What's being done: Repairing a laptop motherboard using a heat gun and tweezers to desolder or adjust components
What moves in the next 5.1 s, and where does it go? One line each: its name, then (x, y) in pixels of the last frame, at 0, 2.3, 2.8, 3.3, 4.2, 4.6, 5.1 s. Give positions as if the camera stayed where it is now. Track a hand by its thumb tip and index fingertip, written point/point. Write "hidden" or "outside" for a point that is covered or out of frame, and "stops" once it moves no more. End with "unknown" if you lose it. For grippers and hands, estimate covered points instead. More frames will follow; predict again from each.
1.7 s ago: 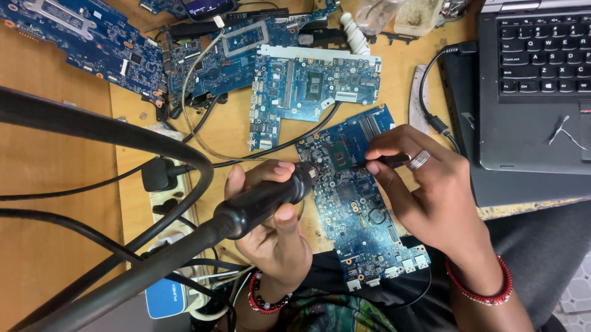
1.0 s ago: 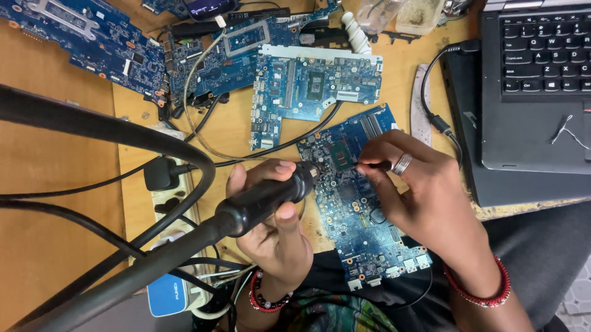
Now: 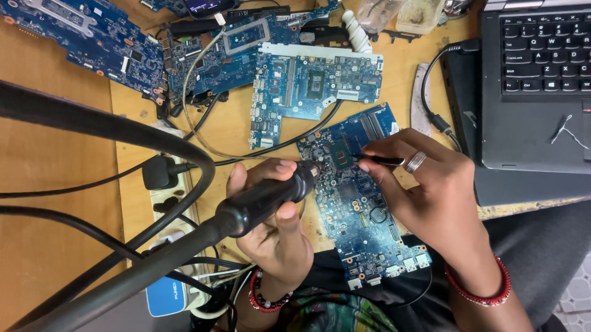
dark metal tweezers: (374, 159) hidden hidden (523, 210) (366, 171) (364, 170) (360, 172)
right hand: (361, 165)/(366, 155) (553, 266)/(556, 282) unknown

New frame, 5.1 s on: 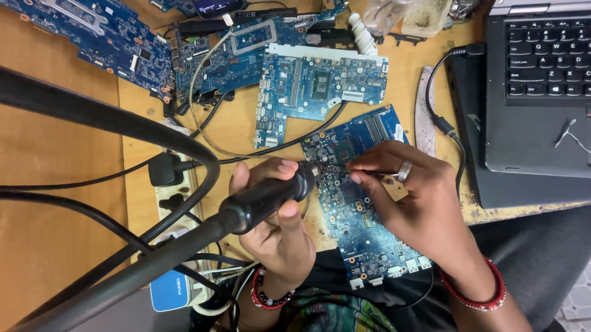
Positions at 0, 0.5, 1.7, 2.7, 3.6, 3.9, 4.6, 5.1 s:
dark metal tweezers: (365, 172) (378, 163) (362, 159) (360, 161) (371, 151) (378, 145) (381, 138) (367, 150)
right hand: (351, 176)/(352, 174) (368, 163)/(367, 160) (352, 164)/(354, 155) (345, 170)/(348, 161) (355, 156)/(357, 151) (364, 146)/(367, 147) (369, 143)/(370, 141) (357, 157)/(360, 154)

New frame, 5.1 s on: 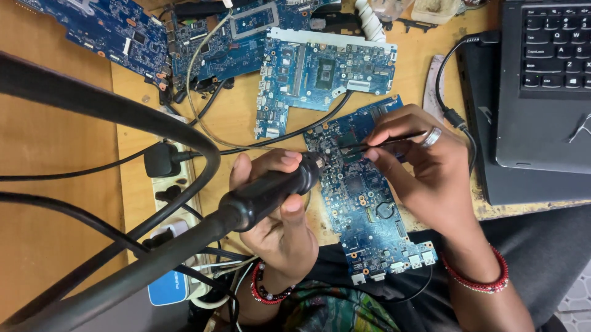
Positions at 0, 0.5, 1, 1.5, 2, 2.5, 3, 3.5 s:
right hand: (367, 150)/(371, 147) (359, 155)/(360, 149) stops

